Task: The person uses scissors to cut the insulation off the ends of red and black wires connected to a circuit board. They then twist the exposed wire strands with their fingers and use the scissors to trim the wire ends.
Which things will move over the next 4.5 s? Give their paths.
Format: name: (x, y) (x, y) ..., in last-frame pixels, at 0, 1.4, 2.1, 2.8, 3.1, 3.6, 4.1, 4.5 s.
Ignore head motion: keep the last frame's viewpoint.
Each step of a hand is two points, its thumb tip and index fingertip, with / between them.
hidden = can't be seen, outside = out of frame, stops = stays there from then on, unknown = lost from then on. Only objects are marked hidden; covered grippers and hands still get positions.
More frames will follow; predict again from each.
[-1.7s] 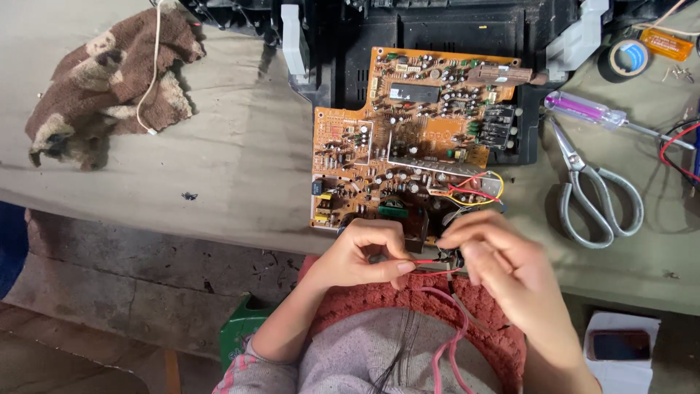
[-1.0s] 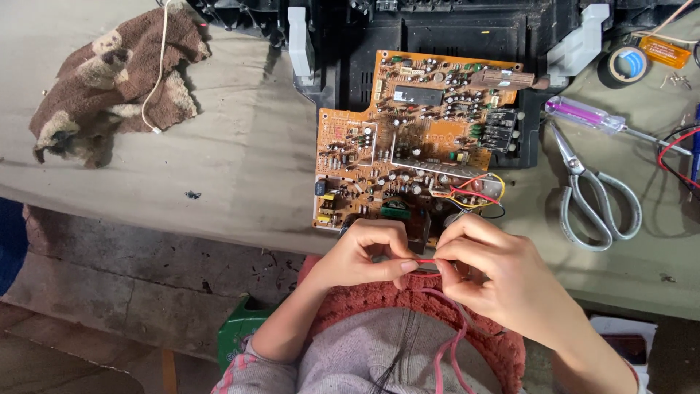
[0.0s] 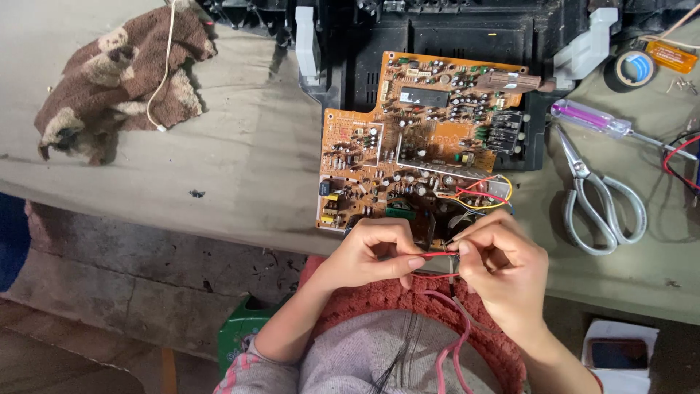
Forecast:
bunch of red and black wires with black connector: (440, 255) (452, 243) (455, 247) (454, 248) (446, 249) (437, 257) stops
left hand: (416, 265)/(411, 265) (438, 249)/(447, 233) (447, 230)/(458, 207) (446, 249)/(451, 217) (445, 253)/(455, 215) (427, 257)/(443, 231) (429, 264)/(439, 245) (433, 261)/(428, 240)
right hand: (461, 251)/(460, 252) (466, 258)/(472, 242) (468, 263)/(483, 260) (468, 258)/(482, 251) (461, 260)/(473, 255) (449, 272)/(456, 259) (463, 274)/(453, 267) (465, 277)/(472, 277)

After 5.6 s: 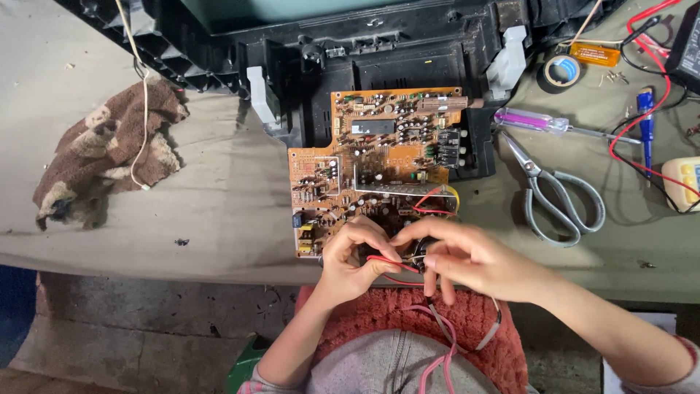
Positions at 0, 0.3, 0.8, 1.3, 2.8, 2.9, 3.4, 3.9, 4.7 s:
grey metal scissors: (548, 189) (548, 189) (548, 189) (548, 189) (548, 193) (551, 192) (592, 301) (463, 339) (456, 328)
bunch of red and black wires with black connector: (405, 263) (398, 259) (399, 263) (402, 263) (433, 266) (436, 263) (430, 254) (427, 258) (413, 263)
left hand: (400, 265)/(386, 249) (395, 260)/(385, 249) (396, 259)/(383, 244) (399, 263)/(385, 243) (421, 270)/(420, 277) (417, 252)/(415, 276) (381, 249)/(401, 270) (381, 252)/(382, 280) (379, 255)/(381, 287)
right hand: (432, 263)/(402, 253) (428, 257)/(412, 261) (431, 264)/(410, 263) (426, 263)/(409, 266) (553, 232)/(579, 206) (555, 225)/(583, 207) (573, 359)/(588, 304) outside/(460, 366) (452, 352)/(453, 356)

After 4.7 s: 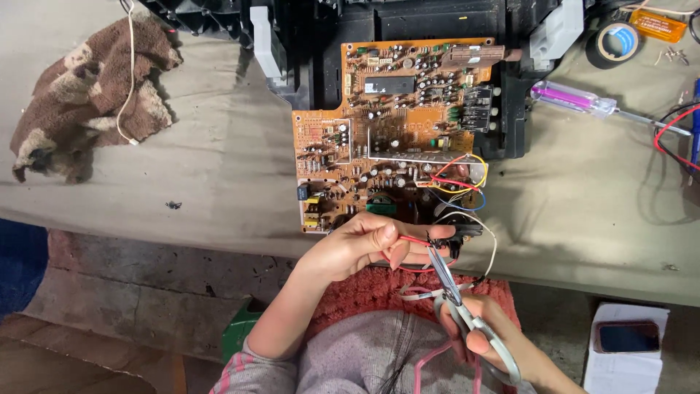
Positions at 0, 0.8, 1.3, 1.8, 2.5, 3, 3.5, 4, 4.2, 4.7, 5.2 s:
grey metal scissors: (465, 313) (484, 284) (481, 299) (607, 243) (601, 190) stops
left hand: (391, 232)/(390, 266) (389, 231)/(383, 269) (390, 236)/(376, 266) (389, 229)/(382, 268) (397, 236)/(397, 276) (401, 245)/(404, 278) (403, 247)/(397, 280) (401, 239)/(399, 274) (398, 233)/(387, 274) (396, 238)/(391, 275) (399, 241)/(412, 262)
right hand: (460, 339)/(456, 339) (451, 294)/(502, 283) (463, 324)/(486, 308) (569, 248)/(601, 244) (481, 267)/(465, 253) (462, 263)/(422, 247) (452, 244)/(457, 246) (460, 247)/(457, 242) (472, 251)/(470, 246) (461, 257)/(430, 234) (448, 251)/(441, 239)

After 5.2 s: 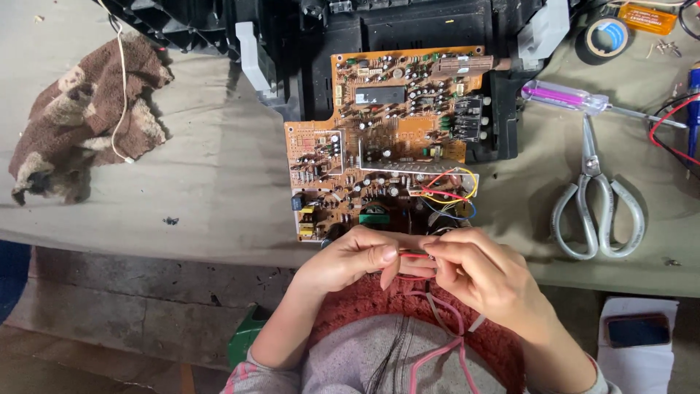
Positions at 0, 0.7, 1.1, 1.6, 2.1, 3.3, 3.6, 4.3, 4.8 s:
left hand: (392, 248)/(407, 268) (393, 255)/(384, 285) (395, 250)/(382, 282) (391, 247)/(380, 281) (382, 240)/(370, 274) (392, 253)/(381, 287) (393, 255)/(406, 280) (382, 245)/(370, 281) (386, 243)/(394, 266)
right hand: (442, 255)/(435, 245) (447, 246)/(442, 247) (451, 246)/(443, 246) (450, 243)/(446, 242) (444, 258)/(435, 236) (442, 252)/(456, 267) (448, 247)/(467, 265) (489, 247)/(462, 252) (450, 256)/(443, 241)

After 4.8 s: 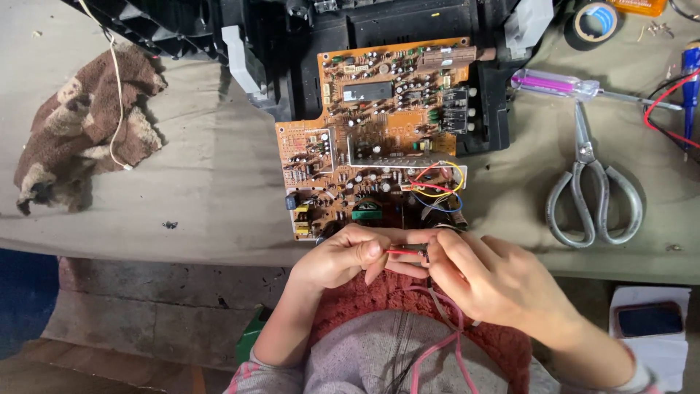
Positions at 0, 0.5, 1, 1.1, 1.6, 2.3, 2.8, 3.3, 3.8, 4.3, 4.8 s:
grey metal scissors: (590, 177) (590, 177) (590, 177) (590, 177) (590, 177) (590, 177) (590, 177) (589, 188) (527, 344) (487, 329) (484, 300)
bunch of red and black wires with black connector: (413, 251) (414, 250) (415, 255) (411, 258) (410, 257) (421, 253) (422, 253) (417, 255) (408, 263) (406, 267) (402, 268)
left hand: (377, 244)/(387, 267) (373, 235)/(359, 275) (376, 242)/(366, 283) (377, 242)/(384, 269) (378, 246)/(367, 291) (389, 243)/(378, 287) (374, 235)/(366, 281) (368, 243)/(362, 285) (368, 277)/(366, 302) (363, 278)/(365, 303) (361, 278)/(361, 303)
right hand: (443, 255)/(434, 240) (439, 275)/(444, 278) (424, 270)/(425, 237) (427, 265)/(415, 245) (430, 261)/(437, 260) (440, 249)/(450, 261) (638, 241)/(640, 230) (591, 225)/(617, 198) (528, 376)/(512, 358) (474, 355)/(488, 304) (475, 337)/(505, 286)

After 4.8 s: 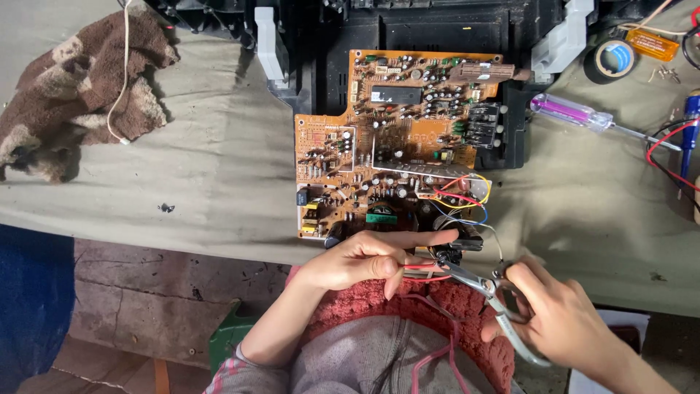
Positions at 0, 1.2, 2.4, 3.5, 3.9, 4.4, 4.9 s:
grey metal scissors: (498, 301) (490, 297) (493, 323) (595, 196) stops
left hand: (394, 270)/(385, 296) (395, 257)/(418, 268) (396, 257)/(407, 280) (398, 258)/(394, 283) (398, 261)/(390, 289) (405, 253)/(396, 287) (401, 250)/(388, 283)
right hand: (479, 337)/(511, 289) (507, 308)/(508, 287) (494, 348)/(486, 340) (457, 276)/(441, 243) (452, 262)/(449, 248) (460, 251)/(453, 245) (460, 262)/(458, 246)

